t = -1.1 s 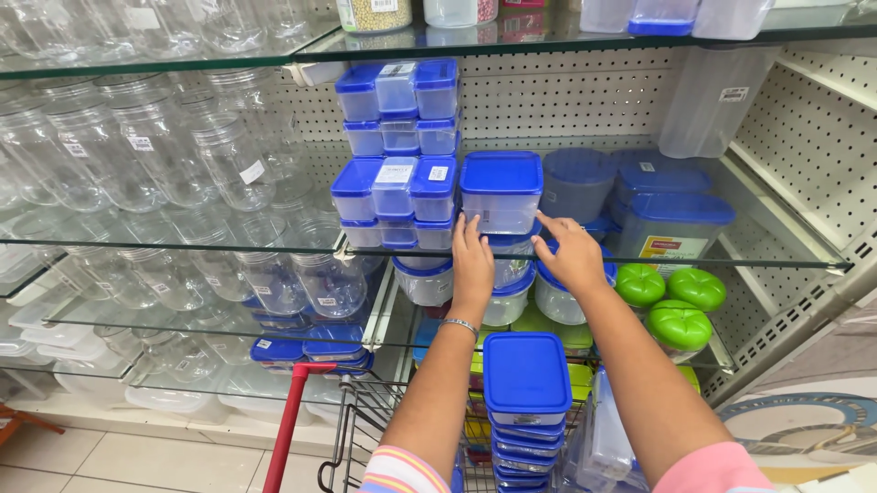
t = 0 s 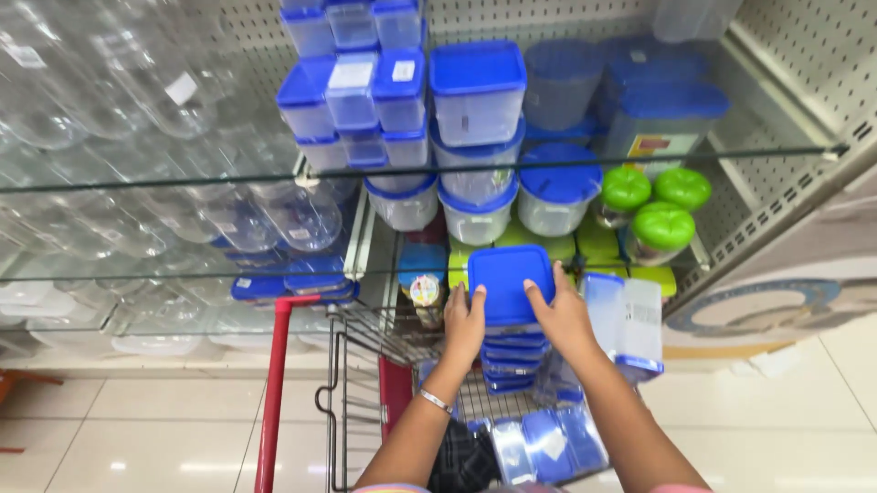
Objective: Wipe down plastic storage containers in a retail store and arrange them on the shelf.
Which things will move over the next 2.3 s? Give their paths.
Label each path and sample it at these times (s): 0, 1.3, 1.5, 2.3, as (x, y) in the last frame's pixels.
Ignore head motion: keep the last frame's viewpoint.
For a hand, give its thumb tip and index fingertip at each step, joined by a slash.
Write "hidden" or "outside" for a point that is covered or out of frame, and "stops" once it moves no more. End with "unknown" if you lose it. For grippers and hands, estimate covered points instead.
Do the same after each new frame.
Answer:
square container with blue lid: (511, 288) (395, 409) (398, 408) (373, 393)
dark checked cloth: (463, 459) hidden hidden (456, 403)
left hand: (480, 289)/(461, 280) (376, 418)/(356, 412) (376, 421)/(362, 411) (340, 402)/(338, 363)
right hand: (528, 285)/(560, 264) (451, 428)/(461, 405) (456, 410)/(473, 403) (475, 388)/(464, 395)

